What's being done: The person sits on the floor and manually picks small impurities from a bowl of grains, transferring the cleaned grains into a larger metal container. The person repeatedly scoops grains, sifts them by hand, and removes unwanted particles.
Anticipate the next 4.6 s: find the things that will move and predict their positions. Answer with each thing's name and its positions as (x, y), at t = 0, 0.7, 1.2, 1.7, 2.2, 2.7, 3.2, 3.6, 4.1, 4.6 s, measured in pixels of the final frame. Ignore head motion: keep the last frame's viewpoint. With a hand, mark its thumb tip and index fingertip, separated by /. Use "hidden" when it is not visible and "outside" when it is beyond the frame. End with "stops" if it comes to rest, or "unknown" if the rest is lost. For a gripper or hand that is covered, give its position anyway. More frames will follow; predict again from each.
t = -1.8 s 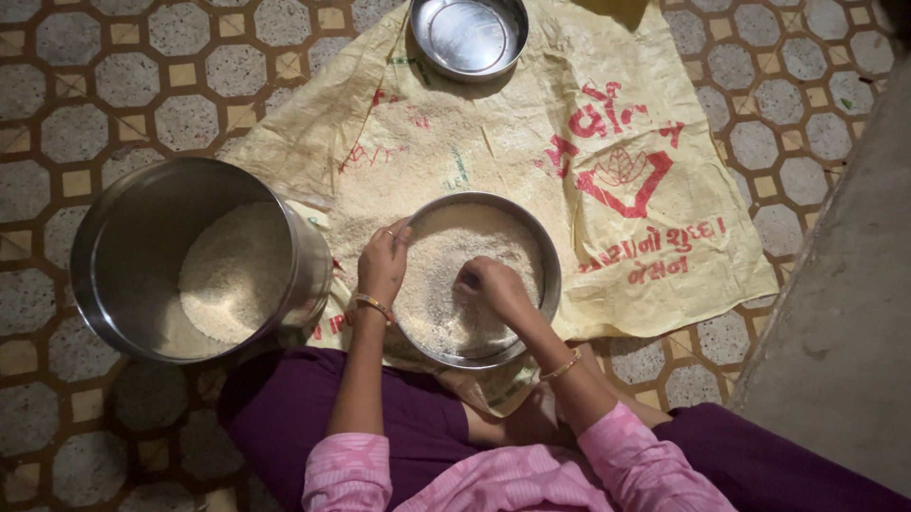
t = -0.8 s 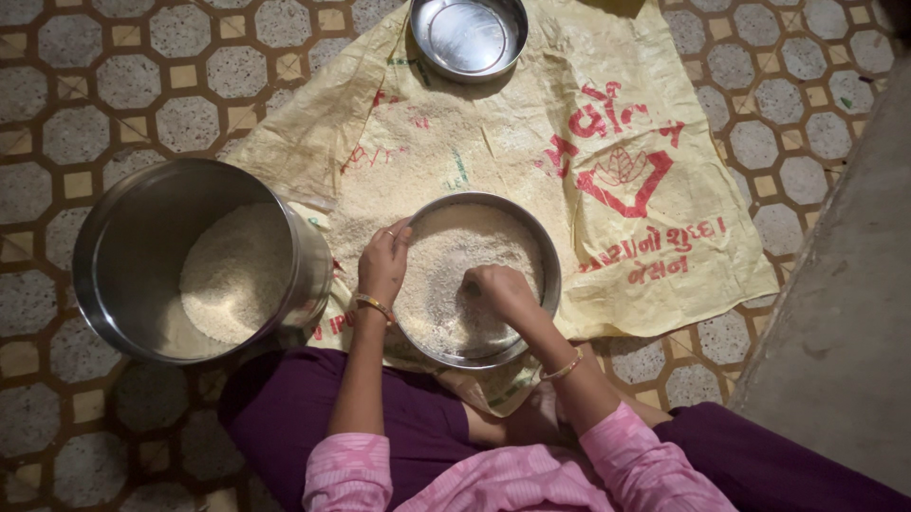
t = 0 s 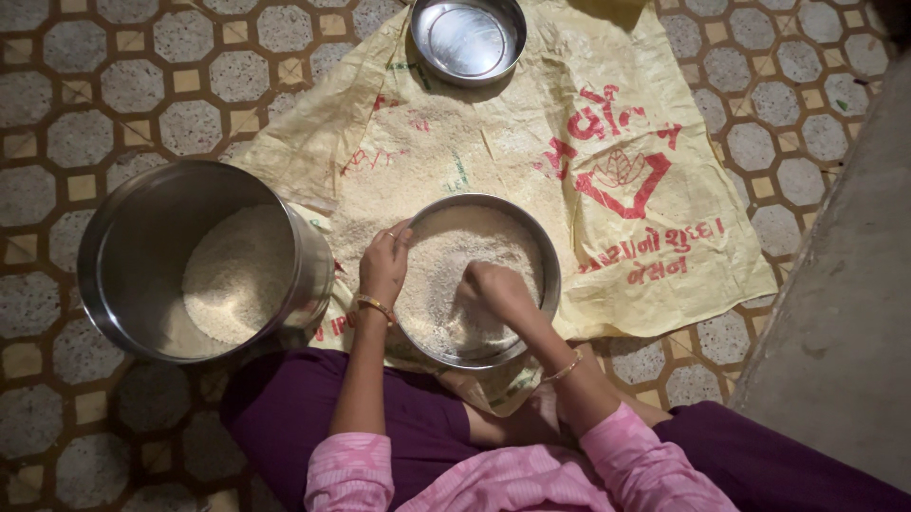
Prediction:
right hand: (466, 285)/(472, 287) (468, 320)/(466, 315) (483, 280)/(481, 280) (505, 234)/(500, 232) (498, 233)/(490, 233) (483, 224)/(477, 225) (413, 259)/(408, 256) (481, 301)/(478, 301) (465, 334)/(462, 331) (537, 230)/(535, 229)

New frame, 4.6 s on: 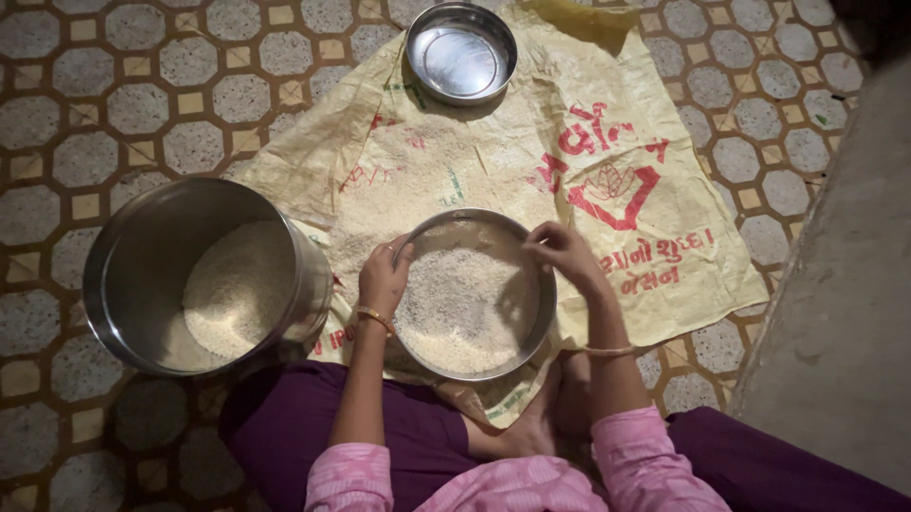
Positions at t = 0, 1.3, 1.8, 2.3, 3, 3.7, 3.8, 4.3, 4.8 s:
round steel sieve: (471, 294) (462, 198) (296, 134) (74, 255) (62, 314) (473, 201) (493, 203) (539, 194) (532, 196)
left hand: (408, 245)/(406, 236) (400, 277)/(407, 262) (291, 273)/(306, 254) (224, 335)/(244, 312) (261, 344)/(275, 323) (436, 279)/(442, 274) (453, 272)/(459, 265) (522, 339)/(519, 334) (527, 342)/(522, 335)
right hand: (532, 245)/(530, 244) (626, 199)/(624, 205) (597, 201)/(596, 199) (586, 201)/(584, 202) (578, 204)/(575, 201) (627, 207)/(573, 188) (588, 208)/(569, 197) (613, 209)/(601, 217) (604, 216)/(582, 224)

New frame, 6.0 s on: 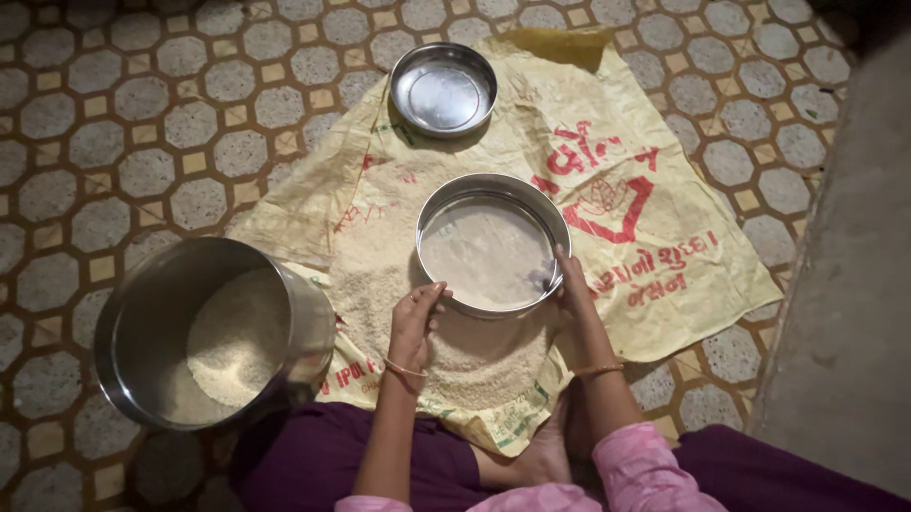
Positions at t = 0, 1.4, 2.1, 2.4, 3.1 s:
round steel sieve: (492, 245) (467, 248) (561, 202) (533, 220) (474, 241)
left hand: (437, 289)/(442, 287) (140, 511)/outside (403, 285)/(374, 272) (395, 285)/(366, 278) (433, 289)/(402, 264)
right hand: (558, 246)/(549, 254) (534, 246)/(537, 244) (602, 222)/(630, 197) (552, 246)/(568, 220) (517, 264)/(533, 233)

